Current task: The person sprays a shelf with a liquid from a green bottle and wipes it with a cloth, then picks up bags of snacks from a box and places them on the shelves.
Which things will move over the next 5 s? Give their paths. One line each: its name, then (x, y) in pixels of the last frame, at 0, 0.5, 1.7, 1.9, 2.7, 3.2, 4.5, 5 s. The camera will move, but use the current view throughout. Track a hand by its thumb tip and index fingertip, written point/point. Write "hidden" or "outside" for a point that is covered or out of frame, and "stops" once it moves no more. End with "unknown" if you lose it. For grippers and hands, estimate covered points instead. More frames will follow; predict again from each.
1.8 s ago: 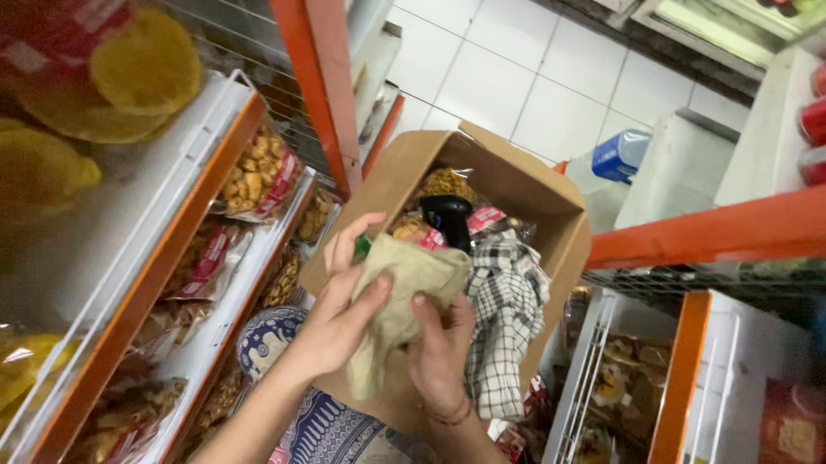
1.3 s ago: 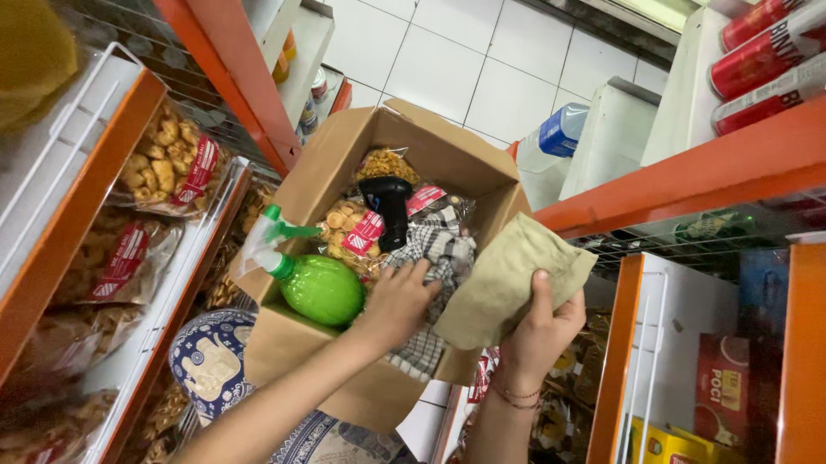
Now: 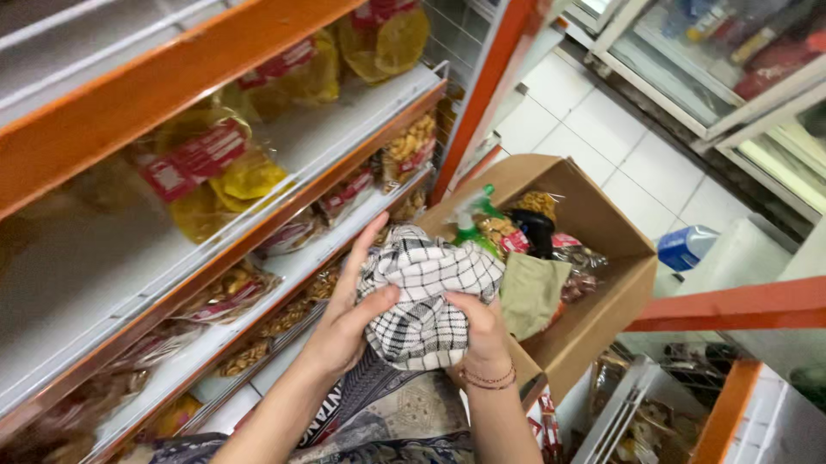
black and white checkered cloth: (423, 296) (190, 324) outside outside outside outside outside outside
left hand: (395, 291)/(384, 222) (266, 384)/(237, 326) (82, 225)/(42, 176) outside (2, 225)/outside (143, 174)/(108, 118) outside outside
right hand: (451, 297)/(452, 261) (268, 311)/(257, 281) (190, 204)/(164, 166) (69, 207)/(3, 150) (142, 210)/(92, 184) (235, 196)/(219, 163) outside outside

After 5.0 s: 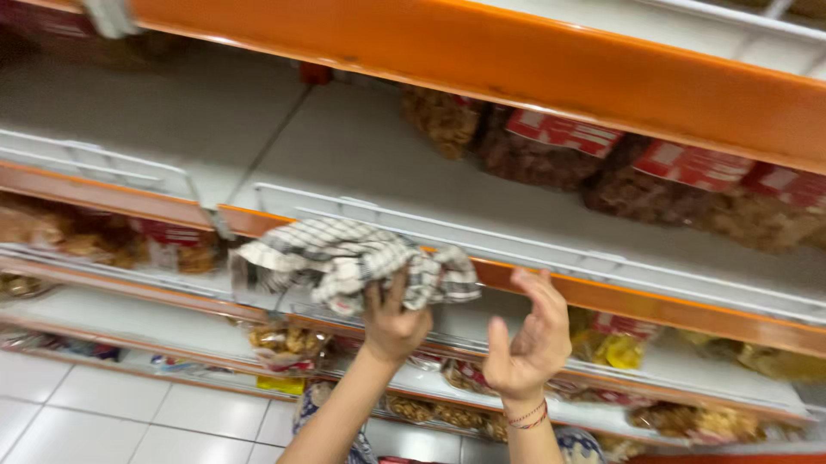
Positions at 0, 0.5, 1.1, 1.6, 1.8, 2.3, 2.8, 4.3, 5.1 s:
black and white checkered cloth: (351, 264) (543, 302) (770, 349) (576, 269) (574, 291) (748, 350) outside outside (784, 359)
left hand: (419, 296)/(433, 270) (604, 344)/(605, 332) (820, 394)/outside (616, 312)/(649, 278) (615, 335)/(642, 306) outside outside outside outside
right hand: (496, 317)/(524, 287) (716, 400)/(759, 384) outside outside outside outside outside outside outside

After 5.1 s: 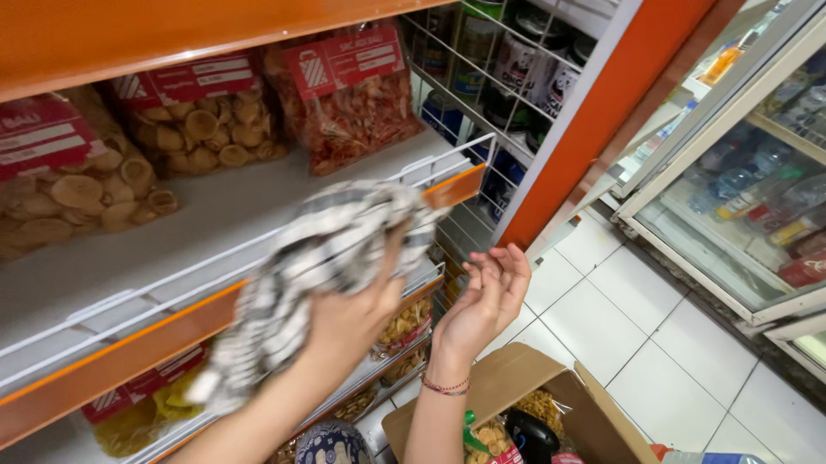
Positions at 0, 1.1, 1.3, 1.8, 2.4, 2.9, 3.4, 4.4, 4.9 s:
black and white checkered cloth: (323, 273) (51, 351) (93, 371) (228, 315) (11, 409) outside outside outside outside
bag of golden snacks with red label: (494, 446) (494, 446) (494, 446) (494, 446) (494, 446) (494, 446) (494, 446) (494, 446) (478, 429)
left hand: (380, 287)/(375, 280) (163, 358)/(153, 314) (200, 344)/(204, 304) (337, 292)/(358, 242) (130, 364)/(156, 326) (66, 447)/(69, 438) outside outside outside
right hand: (492, 267)/(509, 245) (361, 287)/(335, 258) (369, 285)/(342, 268) (365, 280)/(372, 256) (356, 294)/(335, 252) (212, 409)/(194, 374) outside/(401, 461) outside (474, 459)/(481, 457)

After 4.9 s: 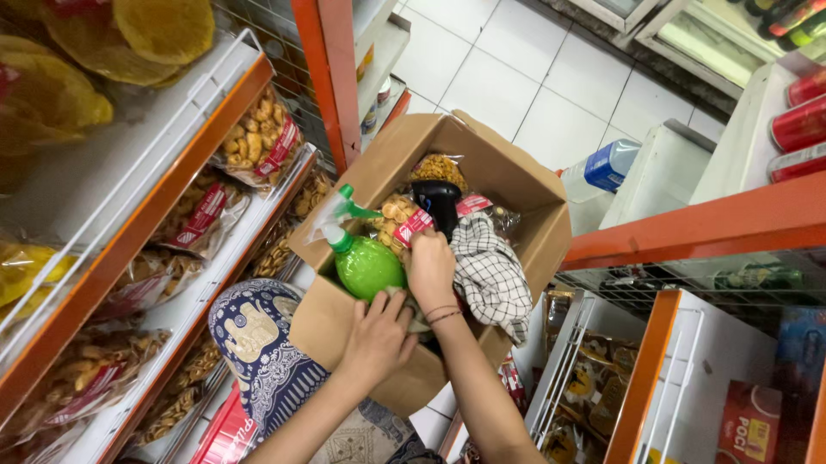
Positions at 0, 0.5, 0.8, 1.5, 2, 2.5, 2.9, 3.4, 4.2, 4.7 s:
beige cloth: (416, 316) (398, 360) (398, 360) (398, 360) (398, 360) hidden hidden hidden hidden hidden
bag of golden snacks with red label: (404, 227) (410, 228) (374, 245) (213, 386) outside outside outside hidden hidden hidden
left hand: (412, 338)/(406, 315) (418, 286)/(398, 250) (379, 257)/(355, 228) outside/(95, 395) outside outside unknown
right hand: (408, 252)/(414, 248) (431, 256)/(435, 253) (379, 316)/(380, 307) (302, 353)/(305, 298) outside/(145, 441) outside outside outside unknown

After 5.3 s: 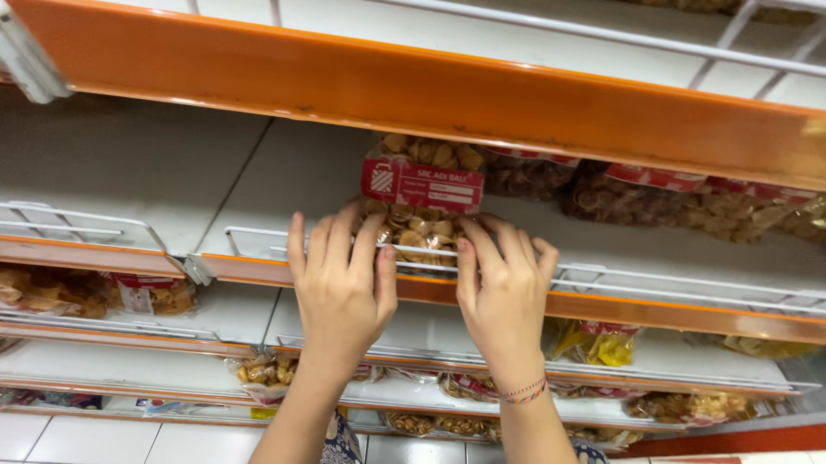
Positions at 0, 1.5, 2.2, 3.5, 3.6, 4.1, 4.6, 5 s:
bag of golden snacks with red label: (421, 200) hidden hidden hidden hidden hidden (397, 174) (397, 174)
bag of golden snacks with red label: hidden outside outside outside outside outside outside (511, 409)
left hand: (388, 247)/(378, 210) outside outside outside outside outside outside/(584, 379) outside/(411, 381)
right hand: (463, 238)/(464, 221) outside outside outside outside outside outside (496, 456)/(520, 385)

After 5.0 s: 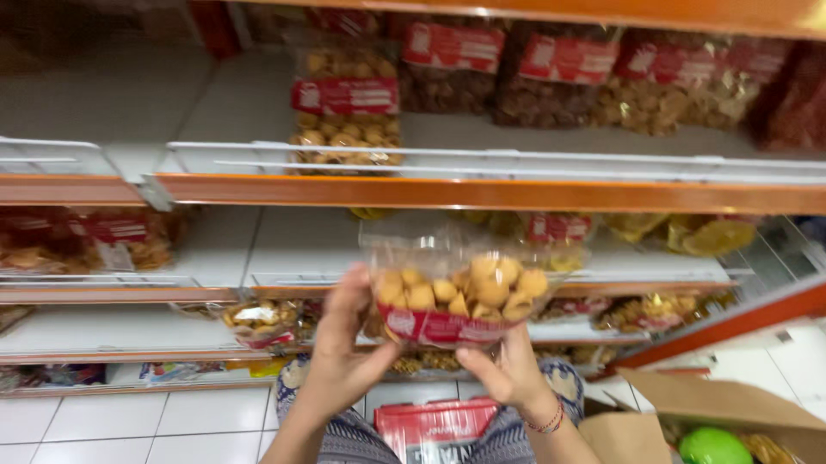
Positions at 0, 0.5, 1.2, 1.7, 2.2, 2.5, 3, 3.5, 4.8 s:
green spray bottle: (714, 449) (714, 449) (714, 449) (714, 449) (714, 449) (714, 449) (714, 449) (714, 449) (762, 463)
bag of golden snacks with red label: (458, 299) (343, 152) (327, 112) (330, 112) (336, 117) (332, 120) (334, 105) hidden hidden
left hand: (409, 341)/(364, 271) (318, 229)/(275, 141) (310, 148)/(270, 108) (286, 157)/(283, 133) (293, 159)/(286, 155) (298, 165)/(285, 148) (442, 267)/(445, 245) (653, 401)/(665, 399) (685, 448)/(677, 433)
right hand: (455, 346)/(471, 288) (371, 204)/(404, 122) (366, 137)/(383, 99) (373, 146)/(379, 123) (385, 154)/(386, 135) (379, 157)/(379, 134) (482, 230)/(489, 213) (693, 421)/(697, 410) outside

